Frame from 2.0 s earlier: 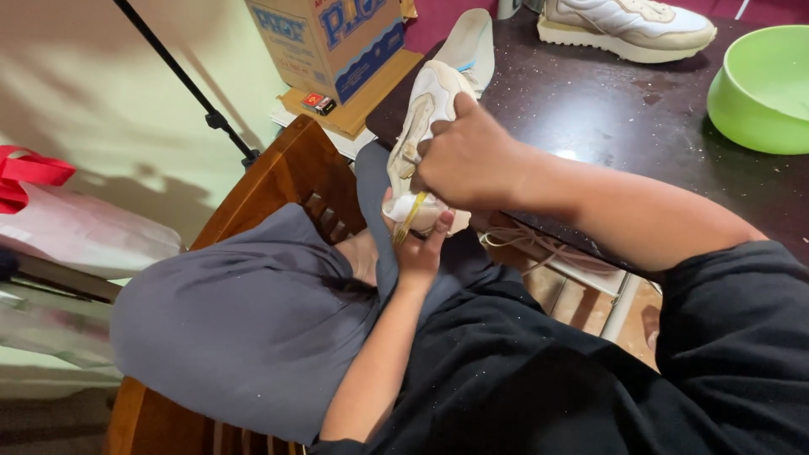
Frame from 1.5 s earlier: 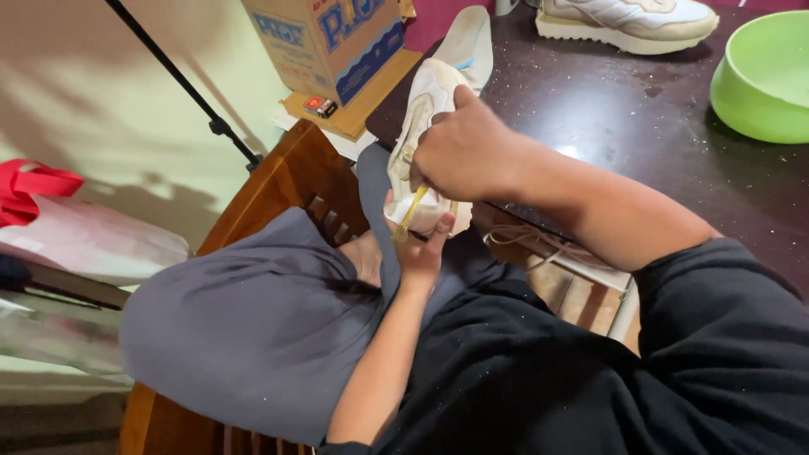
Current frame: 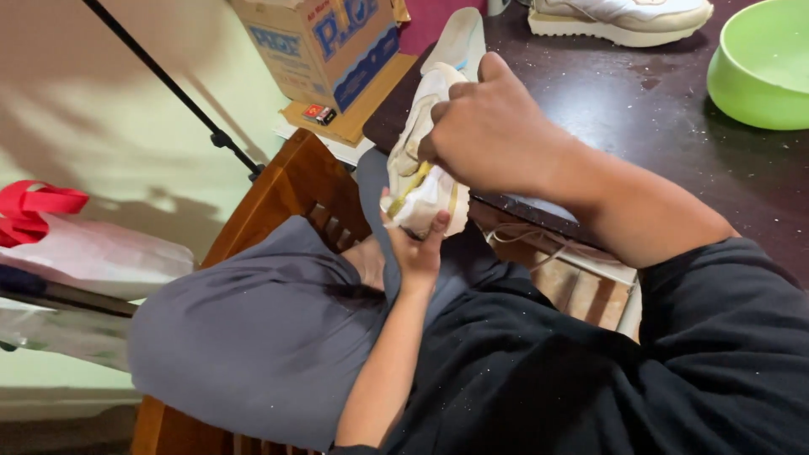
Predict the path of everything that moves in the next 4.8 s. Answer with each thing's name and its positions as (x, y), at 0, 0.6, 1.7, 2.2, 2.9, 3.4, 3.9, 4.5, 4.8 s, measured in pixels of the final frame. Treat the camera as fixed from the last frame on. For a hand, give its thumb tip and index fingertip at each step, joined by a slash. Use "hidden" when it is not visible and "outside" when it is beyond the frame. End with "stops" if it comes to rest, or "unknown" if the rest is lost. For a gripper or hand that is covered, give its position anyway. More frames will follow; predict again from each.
white and beige sneaker: (422, 145) (439, 156) (449, 157) (453, 153) (464, 145) (463, 145) (463, 144) (459, 149) (458, 154)
yellow toothbrush: (412, 185) (434, 186) (462, 147) (481, 140) (485, 144) (482, 141) (481, 133) (464, 145) (466, 148)
left hand: (440, 215)/(386, 191) (455, 217)/(394, 185) (465, 229)/(418, 206) (470, 230)/(423, 195) (461, 198)/(419, 169) (450, 211)/(420, 175) (436, 209)/(461, 191) (429, 211)/(448, 193) (427, 212)/(448, 196)
right hand: (439, 175)/(452, 169) (464, 136)/(457, 158) (496, 102)/(487, 116) (516, 104)/(501, 104) (518, 100)/(507, 108) (520, 102)/(507, 108) (508, 103)/(505, 100) (488, 114)/(482, 113) (489, 120)/(485, 118)

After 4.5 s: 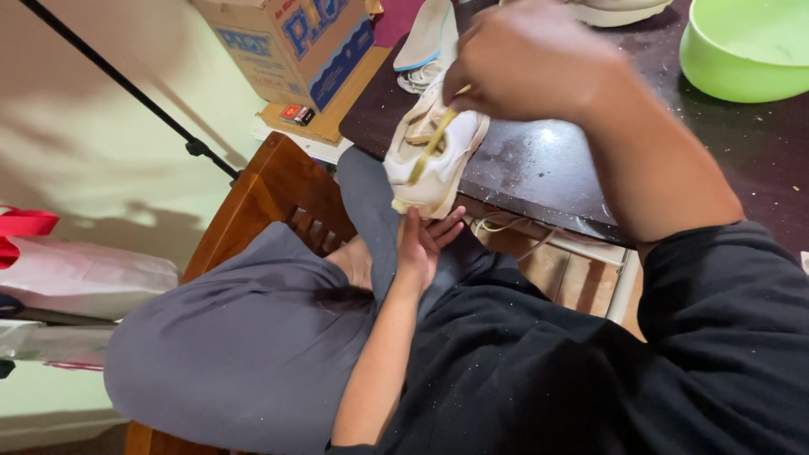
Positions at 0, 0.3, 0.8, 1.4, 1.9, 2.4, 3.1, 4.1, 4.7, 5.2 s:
white and beige sneaker: (435, 144) (434, 149) (436, 146) (436, 147) (432, 150) (437, 146) (434, 147) (429, 148) (432, 147) (443, 127)
yellow toothbrush: (435, 142) (437, 145) (437, 126) (440, 132) (433, 162) (435, 125) (416, 135) (428, 180) (425, 168) (458, 121)
left hand: (408, 209)/(428, 188) (407, 209)/(427, 192) (409, 211)/(428, 193) (411, 213)/(430, 196) (410, 214)/(429, 194) (408, 210)/(428, 191) (418, 209)/(436, 193) (422, 209)/(439, 194) (422, 212)/(440, 195) (442, 193)/(454, 178)
right hand: (455, 108)/(450, 107) (458, 114)/(454, 112) (465, 92)/(455, 103) (459, 98)/(458, 103) (450, 116)/(454, 119) (469, 84)/(459, 92) (445, 116)/(458, 123) (447, 138)/(462, 143) (445, 135)/(445, 138) (498, 109)/(504, 107)

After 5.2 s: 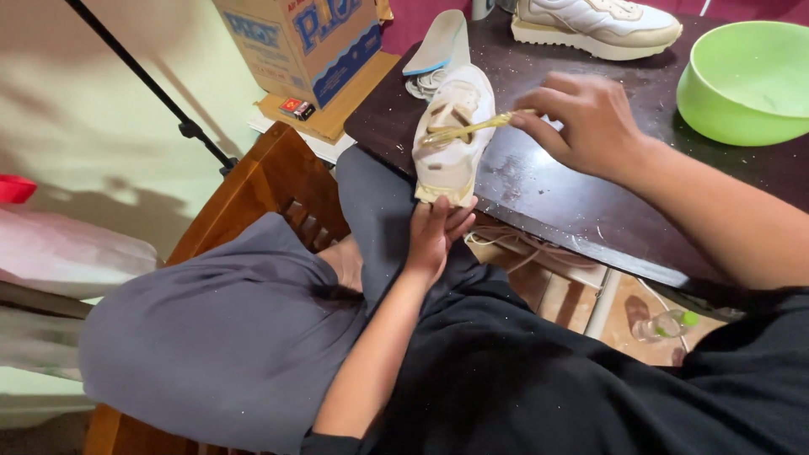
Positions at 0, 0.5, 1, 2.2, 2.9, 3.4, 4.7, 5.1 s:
yellow toothbrush: (473, 128) (508, 179) (504, 194) (480, 174) (478, 188) (482, 195) (468, 187) (486, 189)
left hand: (446, 197)/(457, 184) (469, 185)/(462, 200) (454, 200)/(456, 217) (453, 196)/(434, 185) (431, 199)/(430, 188) stops
right hand: (513, 120)/(518, 119) (549, 185)/(537, 178) (553, 178)/(534, 178) (524, 180)/(507, 176) (532, 182)/(506, 175) (532, 186)/(508, 174) (524, 167)/(489, 159) (547, 173)/(530, 175)

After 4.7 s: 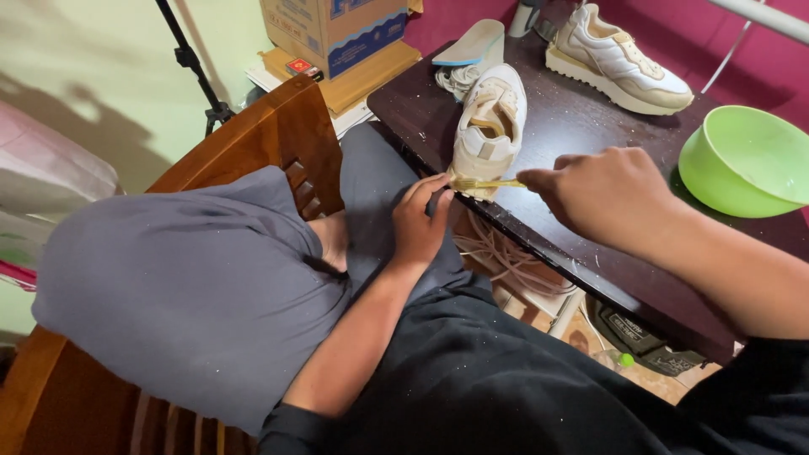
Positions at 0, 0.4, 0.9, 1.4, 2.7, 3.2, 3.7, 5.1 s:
yellow toothbrush: (493, 183) (508, 190) (521, 188) (512, 200) (508, 174) (541, 180) (543, 171) (543, 169)
left hand: (448, 190)/(449, 179) (448, 191)/(450, 179) (454, 188)/(458, 175) (455, 190)/(459, 176) (453, 190)/(458, 177) (483, 167)/(467, 159) (482, 165)/(471, 155) (468, 165)/(459, 144)
right hand: (554, 176)/(519, 161) (574, 187)/(554, 186) (555, 195)/(542, 188) (557, 204)/(539, 192) (554, 197)/(538, 185) (575, 197)/(565, 185) (571, 191)/(563, 180) (570, 189)/(562, 179)

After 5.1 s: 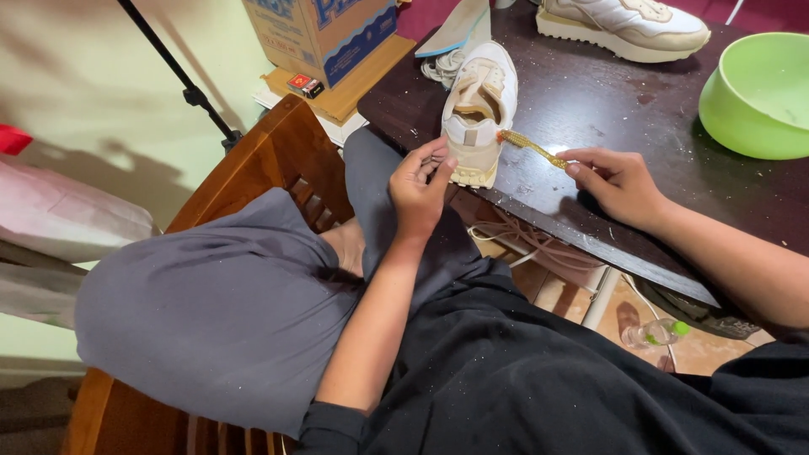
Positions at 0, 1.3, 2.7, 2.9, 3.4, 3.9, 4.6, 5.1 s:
white and beige sneaker: (479, 112) (479, 112) (479, 112) (479, 112) (479, 112) (479, 112) (481, 113) (440, 139)
yellow toothbrush: (537, 149) (535, 152) (535, 154) (534, 153) (538, 155) (543, 147) (540, 148) (526, 172)
left hand: (456, 158)/(443, 139) (475, 195)/(464, 163) (474, 255)/(468, 241) (497, 289)/(502, 281) (485, 448)/(556, 369) (335, 208)/(323, 176) (510, 188)/(436, 136) (440, 199)/(400, 185)

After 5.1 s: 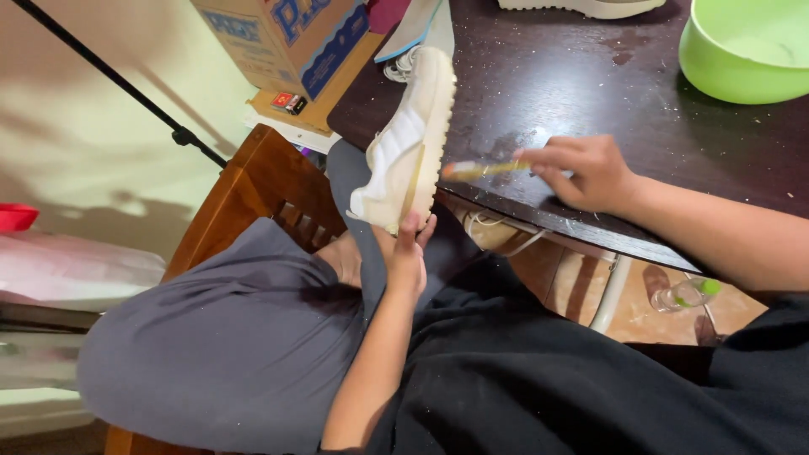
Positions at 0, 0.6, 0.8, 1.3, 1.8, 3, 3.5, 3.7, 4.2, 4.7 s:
yellow toothbrush: (490, 168) (479, 157) (476, 133) (484, 123) (476, 133) (471, 145) (481, 123) (489, 118) (493, 94) (501, 88)
left hand: (414, 207)/(378, 196) (428, 205)/(378, 188) (413, 205)/(371, 190) (406, 205)/(369, 191) (406, 205)/(373, 191) (411, 204)/(375, 188) (408, 205)/(369, 187) (403, 207)/(348, 185) (403, 197)/(340, 185) (421, 201)/(349, 182)
right hand: (537, 165)/(517, 159) (516, 171)/(486, 160) (513, 162)/(496, 159) (516, 148)/(500, 143) (514, 151)/(492, 141) (511, 154)/(487, 143) (518, 142)/(499, 129) (524, 135)/(507, 122) (528, 122)/(513, 107) (535, 117)/(522, 104)

